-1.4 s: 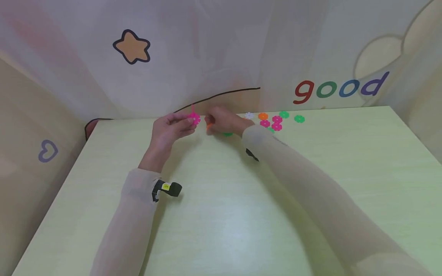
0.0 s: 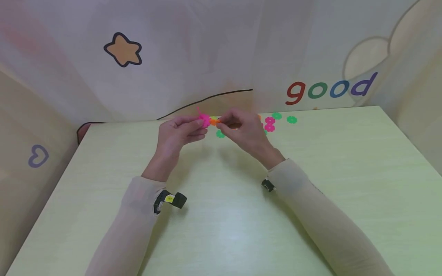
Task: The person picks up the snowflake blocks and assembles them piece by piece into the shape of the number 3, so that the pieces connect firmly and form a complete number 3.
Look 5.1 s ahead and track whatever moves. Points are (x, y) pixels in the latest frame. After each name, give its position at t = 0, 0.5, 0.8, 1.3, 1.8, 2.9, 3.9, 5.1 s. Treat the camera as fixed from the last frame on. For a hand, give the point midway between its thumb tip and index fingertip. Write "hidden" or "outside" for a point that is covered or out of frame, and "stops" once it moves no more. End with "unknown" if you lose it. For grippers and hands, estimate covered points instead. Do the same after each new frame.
pink snowflake block: (204, 121) (206, 123) (204, 121) (202, 123) (206, 127) (209, 130) (216, 135) (214, 135)
pink snowflake block: (201, 115) (203, 116) (201, 113) (201, 114) (206, 119) (211, 122) (221, 126) (219, 127)
orange snowflake block: (214, 122) (215, 123) (212, 127) (210, 131) (211, 136) (214, 139) (216, 145) (213, 145)
brown snowflake block: hidden hidden hidden hidden (240, 139) (235, 125) (227, 117) (224, 121)
left hand: (205, 121) (207, 123) (205, 121) (204, 121) (206, 124) (210, 127) (217, 131) (217, 130)
right hand: (221, 126) (221, 128) (217, 132) (221, 132) (238, 135) (238, 125) (231, 116) (227, 120)

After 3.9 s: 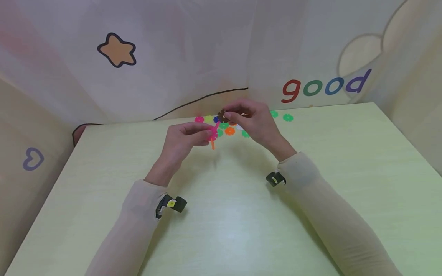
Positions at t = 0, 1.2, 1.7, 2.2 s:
pink snowflake block: (212, 134) (210, 134) (214, 136) (213, 145)
pink snowflake block: (218, 126) (215, 127) (217, 127) (213, 137)
orange snowflake block: (213, 145) (209, 145) (216, 145) (219, 153)
brown snowflake block: (223, 117) (220, 120) (220, 119) (214, 127)
right hand: (227, 115) (223, 119) (225, 119) (220, 126)

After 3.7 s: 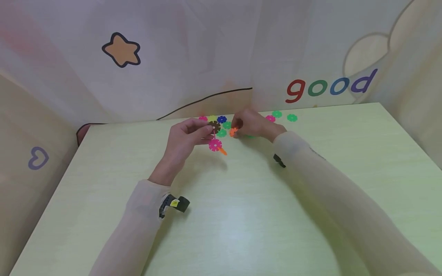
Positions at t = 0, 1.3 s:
orange snowflake block: (233, 132) (225, 120)
right hand: (234, 133) (232, 121)

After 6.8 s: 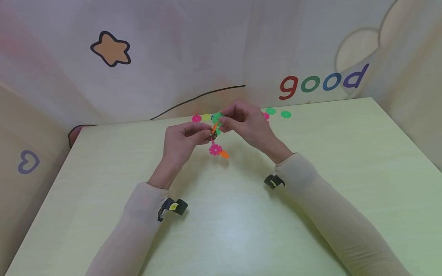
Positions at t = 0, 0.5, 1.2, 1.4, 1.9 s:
pink snowflake block: (215, 150) (224, 148) (225, 147) (226, 148) (221, 153)
orange snowflake block: (224, 155) (233, 150) (235, 147) (236, 146) (231, 152)
brown snowflake block: (212, 135) (216, 136) (216, 138) (216, 141) (208, 144)
orange snowflake block: (215, 127) (217, 128) (217, 132) (216, 135) (208, 137)
green snowflake block: (217, 119) (218, 118) (216, 122) (216, 126) (208, 128)

